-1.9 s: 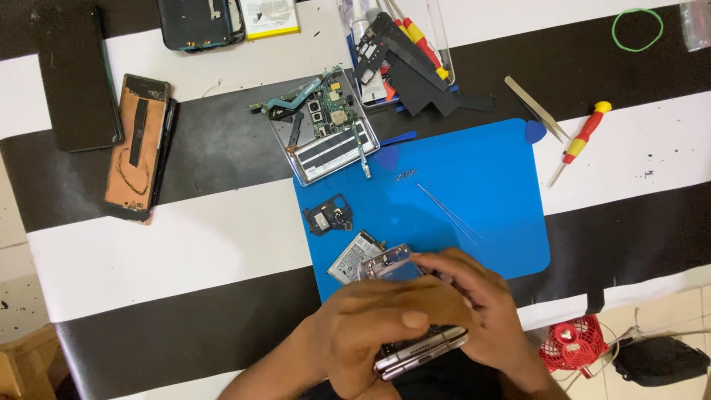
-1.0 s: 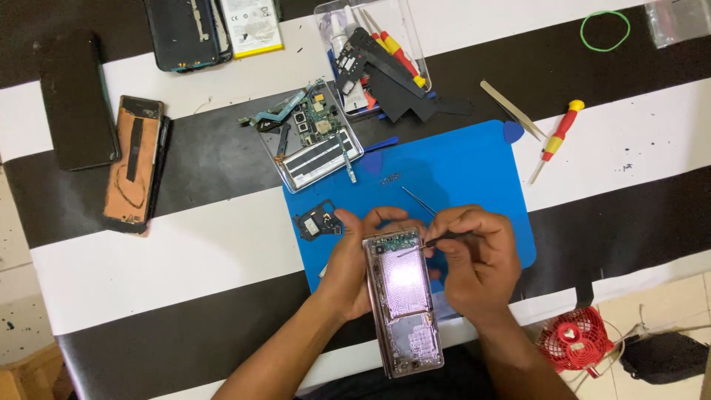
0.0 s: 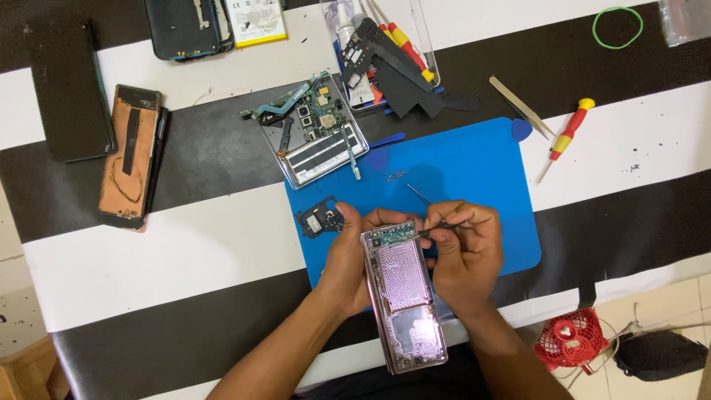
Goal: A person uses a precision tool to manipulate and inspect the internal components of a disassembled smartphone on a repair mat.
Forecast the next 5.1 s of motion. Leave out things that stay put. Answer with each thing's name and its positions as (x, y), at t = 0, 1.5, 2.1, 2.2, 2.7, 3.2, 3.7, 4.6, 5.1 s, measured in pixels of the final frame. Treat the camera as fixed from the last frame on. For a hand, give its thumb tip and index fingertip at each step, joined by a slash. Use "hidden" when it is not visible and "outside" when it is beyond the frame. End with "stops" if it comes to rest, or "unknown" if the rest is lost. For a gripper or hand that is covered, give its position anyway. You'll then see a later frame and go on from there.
small black precision screwdriver: (442, 227) (425, 234) (445, 223) (445, 227) (448, 241) (446, 260) hidden hidden hidden
left hand: (334, 201)/(408, 219) (337, 201)/(404, 217) (335, 201)/(406, 221) (333, 201)/(404, 221) (334, 200)/(406, 220) (349, 203)/(402, 221) (352, 202)/(403, 218) (348, 199)/(402, 216) (342, 199)/(409, 224)
right hand: (441, 222)/(453, 224) (430, 226)/(433, 235) (454, 218)/(458, 220) (440, 230)/(453, 228) (442, 240)/(431, 235) (419, 245)/(408, 244) (424, 242)/(406, 244) (423, 243)/(405, 246) (411, 250)/(395, 251)

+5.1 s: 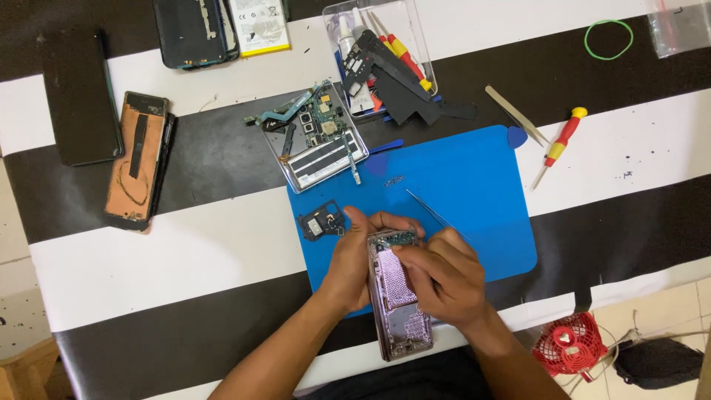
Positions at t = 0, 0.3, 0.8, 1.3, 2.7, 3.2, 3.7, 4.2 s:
small black precision screwdriver: hidden hidden hidden hidden (438, 254) (455, 225) stops
left hand: (342, 203)/(408, 228) (343, 205)/(409, 228) (349, 202)/(412, 231) (339, 202)/(403, 226) (395, 242)/(397, 219) (390, 240)/(394, 218) (378, 258)/(389, 221) (396, 249)/(393, 224)
right hand: (410, 253)/(394, 254) (403, 250)/(388, 253) (419, 254)/(407, 254) (435, 243)/(419, 241) (436, 249)/(431, 255) (454, 221)/(450, 218) stops

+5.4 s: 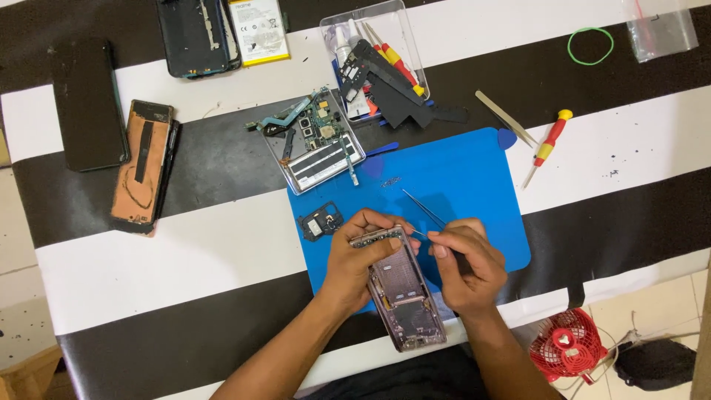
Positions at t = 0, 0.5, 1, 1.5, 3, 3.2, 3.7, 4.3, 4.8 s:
pink opened smartphone frame: (398, 289) (392, 291) (392, 289) (402, 281) (391, 278) (387, 279) stops
small black precision screwdriver: (447, 249) (433, 239) (432, 238) hidden hidden (442, 245) (438, 251) (433, 250) (443, 242)
left hand: (403, 243)/(391, 229) (387, 249)/(394, 212) (391, 260)/(383, 223) (402, 246)/(402, 225) (405, 238)/(400, 221) (399, 238)/(390, 227) (399, 242)/(380, 236) (400, 241)/(381, 237) (392, 236)/(373, 237)
right hand: (440, 239)/(429, 232) (412, 251)/(405, 234) (416, 249)/(420, 256) (425, 236)/(430, 244) (431, 232)/(417, 226) (433, 251)/(434, 244) (429, 258)/(431, 249) (430, 262)/(428, 249) (439, 248)/(441, 233)

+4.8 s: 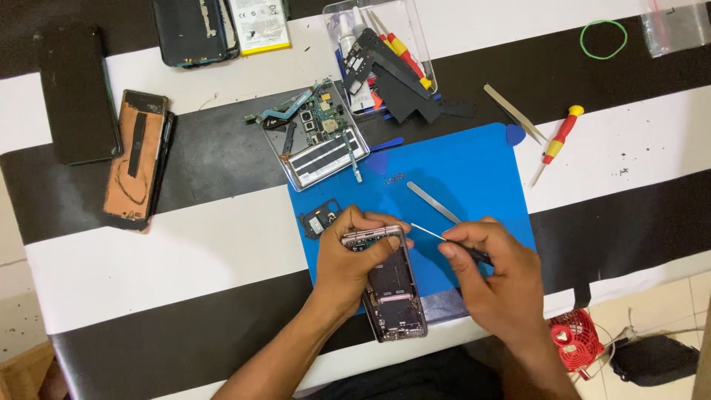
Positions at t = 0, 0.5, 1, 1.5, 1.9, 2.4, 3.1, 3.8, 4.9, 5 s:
pink opened smartphone frame: (390, 284) (395, 281) (393, 282) (396, 281) (401, 285) (398, 290) (353, 261) (375, 256) (428, 271) (421, 270)
small black precision screwdriver: (453, 244) (441, 247) (436, 248) (445, 245) (460, 234) (456, 231) (487, 227) (499, 200) stops
left hand: (397, 236)/(377, 236) (401, 236)/(384, 233) (404, 237)/(386, 231) (408, 236)/(392, 227) (421, 242)/(412, 223) (400, 238)/(401, 222) (322, 211)/(342, 187) (337, 225)/(347, 199) (359, 278)/(334, 248) (352, 276)/(335, 250)
right hand: (446, 249)/(447, 233) (428, 246)/(431, 242) (425, 241)/(427, 245) (437, 235)/(437, 241) (453, 220)/(447, 221) (450, 218)/(446, 220) (476, 218)/(477, 218) (364, 326)/(417, 240) (471, 295)/(436, 243) (468, 285)/(431, 238)

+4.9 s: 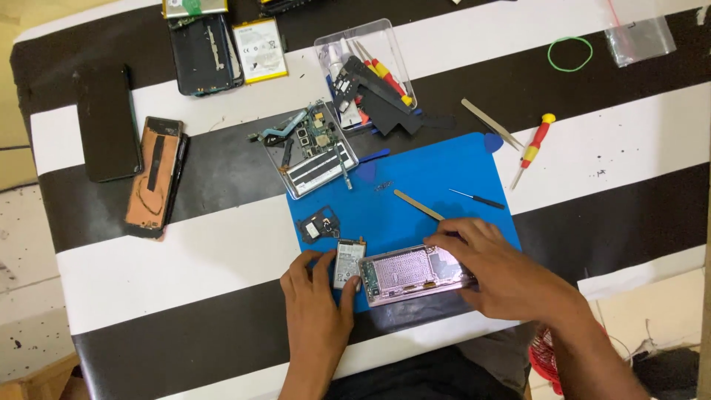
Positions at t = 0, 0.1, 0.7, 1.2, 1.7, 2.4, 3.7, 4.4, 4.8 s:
metal tweezers: (423, 208) (423, 208) (423, 208) (423, 208) (443, 195) (464, 184) (451, 171) stops
small silver phone battery: (349, 264) (349, 264) (351, 264) (349, 253) (349, 253) (349, 253) (354, 256) (309, 268) (306, 271)
left hand: (354, 279)/(330, 252) (347, 278)/(330, 254) (355, 286)/(339, 252) (405, 311)/(385, 252) (403, 311)/(392, 264) (405, 310)/(393, 265) (354, 289)/(337, 253) (306, 297)/(287, 269) (304, 290)/(289, 263)
right hand: (460, 293)/(424, 245) (457, 284)/(420, 240) (464, 295)/(438, 240) (439, 293)/(430, 239) (450, 216)/(455, 201) (475, 206)/(477, 194) (463, 285)/(439, 234) (450, 281)/(426, 222) (491, 308)/(472, 240)

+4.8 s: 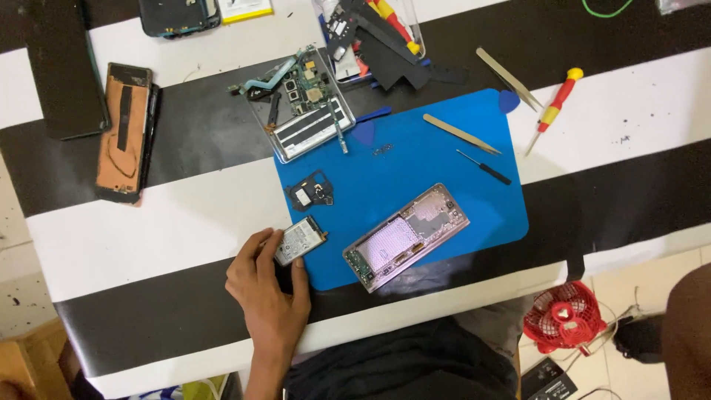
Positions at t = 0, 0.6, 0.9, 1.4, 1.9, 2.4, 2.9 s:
pink opened smartphone frame: (407, 238) (407, 238) (407, 238) (406, 235) (385, 234) (392, 245) (390, 237)
left hand: (296, 261)/(280, 232) (298, 265)/(276, 234) (364, 289)/(343, 253) (394, 279)/(360, 229) (399, 284)/(342, 244) (400, 287)/(346, 241) (384, 268)/(351, 225)
right hand: (496, 286)/(482, 214) (514, 146)/(511, 113) (530, 125)/(529, 95) unknown

